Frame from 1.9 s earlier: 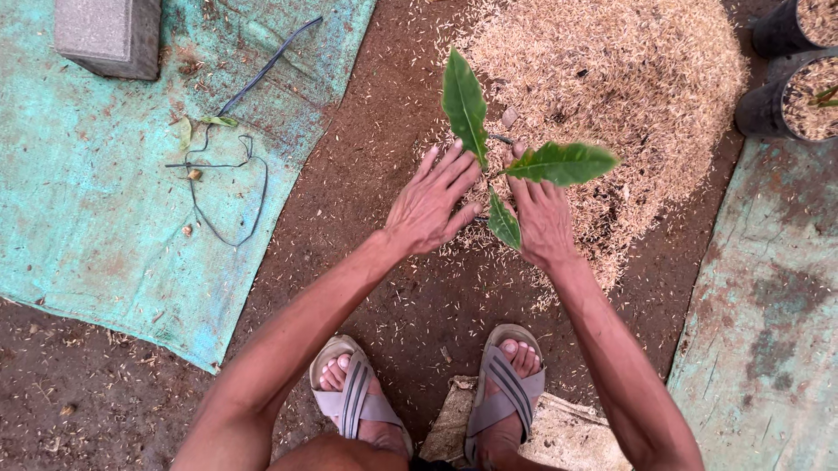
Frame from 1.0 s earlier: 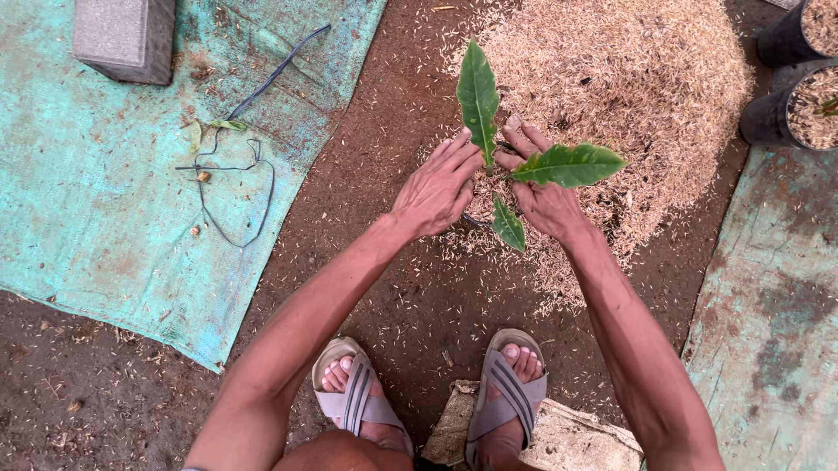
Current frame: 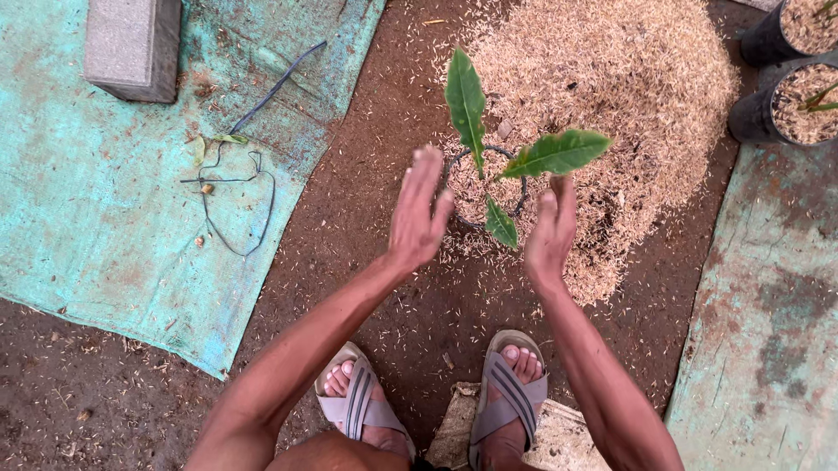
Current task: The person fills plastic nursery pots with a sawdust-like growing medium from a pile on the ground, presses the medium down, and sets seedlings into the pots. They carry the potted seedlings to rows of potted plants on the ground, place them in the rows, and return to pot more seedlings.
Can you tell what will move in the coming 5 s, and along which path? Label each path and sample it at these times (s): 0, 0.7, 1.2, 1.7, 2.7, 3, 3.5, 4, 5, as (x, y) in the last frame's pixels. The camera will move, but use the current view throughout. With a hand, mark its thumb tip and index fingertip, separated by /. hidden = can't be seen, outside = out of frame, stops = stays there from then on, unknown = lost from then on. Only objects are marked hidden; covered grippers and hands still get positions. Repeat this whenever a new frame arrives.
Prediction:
black pot with three-leaf seedling: (483, 187) (483, 189) (482, 188) (484, 187) (658, 215) (725, 261) (662, 231) (615, 187) (726, 98)
black pot with long-leaved seedling: (795, 105) (795, 105) (795, 105) (795, 105) (795, 105) (795, 105) (795, 105) (791, 116) outside
left hand: (460, 177)/(440, 127) (467, 156)/(460, 139) (462, 148)/(459, 148) (473, 189)/(445, 179) (589, 192)/(573, 177) (645, 227)/(619, 220) (615, 233)/(599, 247) (571, 197)/(561, 218) (660, 127)/(645, 158)
right hand: (551, 187)/(566, 164) (515, 169)/(512, 155) (514, 148)/(501, 150) (521, 191)/(519, 181) (675, 253)/(672, 233) (734, 307)/(730, 287) (704, 274)/(691, 257) (760, 148)/(751, 159) outside

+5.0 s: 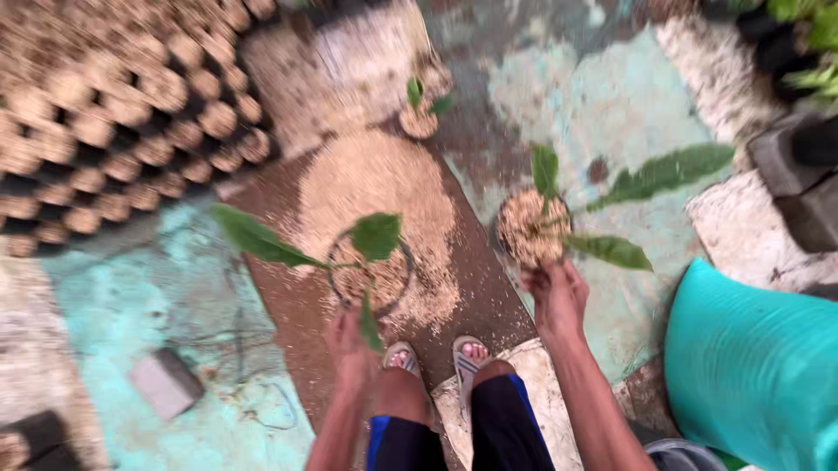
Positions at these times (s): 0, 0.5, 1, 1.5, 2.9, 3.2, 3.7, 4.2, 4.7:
black pot with three-leaf seedling: (369, 270) (374, 295) (502, 146) outside outside outside hidden hidden hidden
black pot with long-leaved seedling: (534, 228) outside hidden hidden hidden hidden hidden hidden hidden
left hand: (355, 303)/(365, 307) (334, 384)/(365, 362) (429, 300)/(458, 261) outside outside outside unknown
right hand: (547, 254)/(541, 249) (757, 335)/(733, 313) outside unknown

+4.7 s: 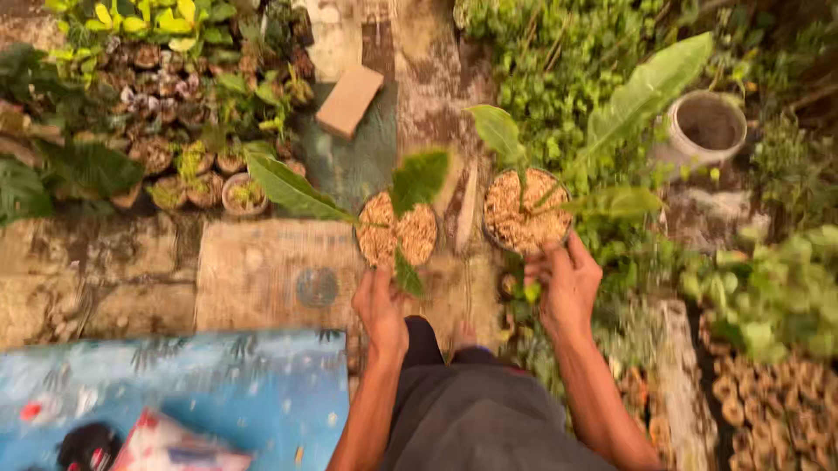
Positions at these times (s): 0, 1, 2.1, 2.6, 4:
black pot with three-leaf seedling: (397, 232) outside outside outside outside
black pot with long-leaved seedling: (528, 211) outside outside outside outside
left hand: (382, 266)/(388, 276) outside outside outside outside
right hand: (550, 244)/(545, 231) outside outside outside outside

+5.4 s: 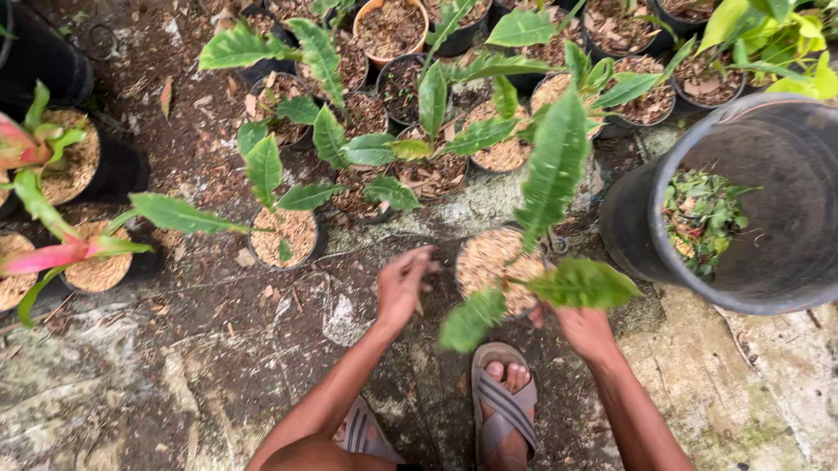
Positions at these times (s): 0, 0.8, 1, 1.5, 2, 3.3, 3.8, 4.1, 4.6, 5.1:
black pot with long-leaved seedling: (500, 271) (538, 300) (540, 297) (537, 178) (487, 98) (475, 74) (474, 76) (473, 75) stops
black pot with variegated seedling in pale husks: (499, 136) (500, 146) (506, 151) (446, 135) (427, 169) (441, 249) (451, 247) (453, 245) (460, 249) (467, 240)
left hand: (425, 257)/(432, 246) (487, 176)/(473, 178) (490, 179)/(496, 183) (423, 179)/(432, 191) (404, 221)/(411, 235) (420, 293)/(423, 275) (428, 287)/(420, 267) (430, 286)/(421, 262) (435, 283)/(428, 265) (446, 272)/(430, 248)
right hand: (543, 286)/(533, 288) (578, 326)/(569, 325) (580, 322)/(573, 319) (562, 208)/(552, 204) (504, 127)/(501, 132) (496, 98)/(517, 82) (492, 101)/(508, 88) (492, 93)/(509, 79) (491, 97)/(490, 98) (503, 136)/(506, 129)

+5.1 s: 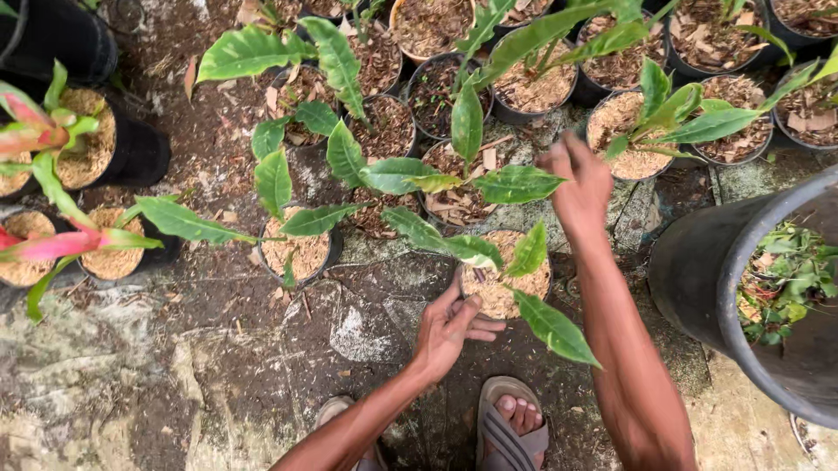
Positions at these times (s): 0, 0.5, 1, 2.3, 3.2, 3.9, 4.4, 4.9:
black pot with variegated seedling in pale husks: (504, 275) (563, 231) (545, 167) (537, 151) stops
black polybag with seedling: (382, 209) (382, 209) (382, 209) (382, 209) (379, 206) (406, 262) (448, 298) (459, 305)
left hand: (474, 300)/(460, 266) (531, 244)/(508, 205) (496, 202)/(487, 189) (424, 266)/(429, 247) (313, 277)/(298, 272) (357, 275)/(362, 256) (387, 178)/(392, 172) (422, 185)/(425, 172)
right hand: (561, 149)/(565, 138) (585, 267)/(567, 264) (578, 189)/(565, 179) (581, 168)/(575, 167) (405, 216)/(422, 206) (463, 283)/(455, 275) (497, 322)/(502, 294) (508, 333)/(514, 304)

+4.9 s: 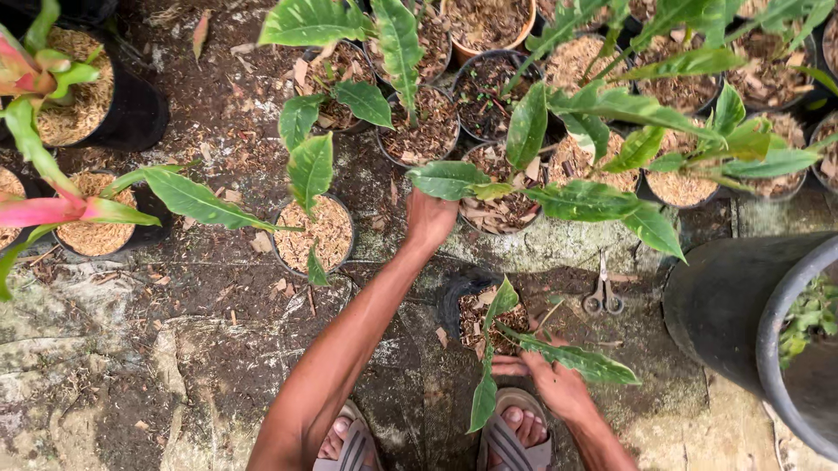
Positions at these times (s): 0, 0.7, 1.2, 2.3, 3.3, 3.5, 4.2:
black polybag with seedling: (484, 315) (515, 321) (569, 341) (674, 148) (512, 124) (498, 148) (502, 147)
black pot with seedling in brown wood chips: (500, 188) (500, 205) (510, 255) hidden (513, 255) stops
black pot with serrated-leaf plant in dark soil: (498, 96) (498, 96) (498, 96) (432, 60) (425, 303) (408, 312) (420, 332)
left hand: (453, 186)/(455, 172) (453, 211)/(458, 201) (479, 208)/(479, 203) (416, 146)/(435, 151) (401, 345)/(414, 358) (387, 356)/(397, 366) (401, 368)/(405, 384)
right hand: (528, 346)/(530, 316) (561, 358)/(559, 333) (612, 375)/(603, 347) (730, 210)/(691, 212) (540, 149)/(538, 131) (542, 167)/(532, 157) (489, 94)/(478, 77)

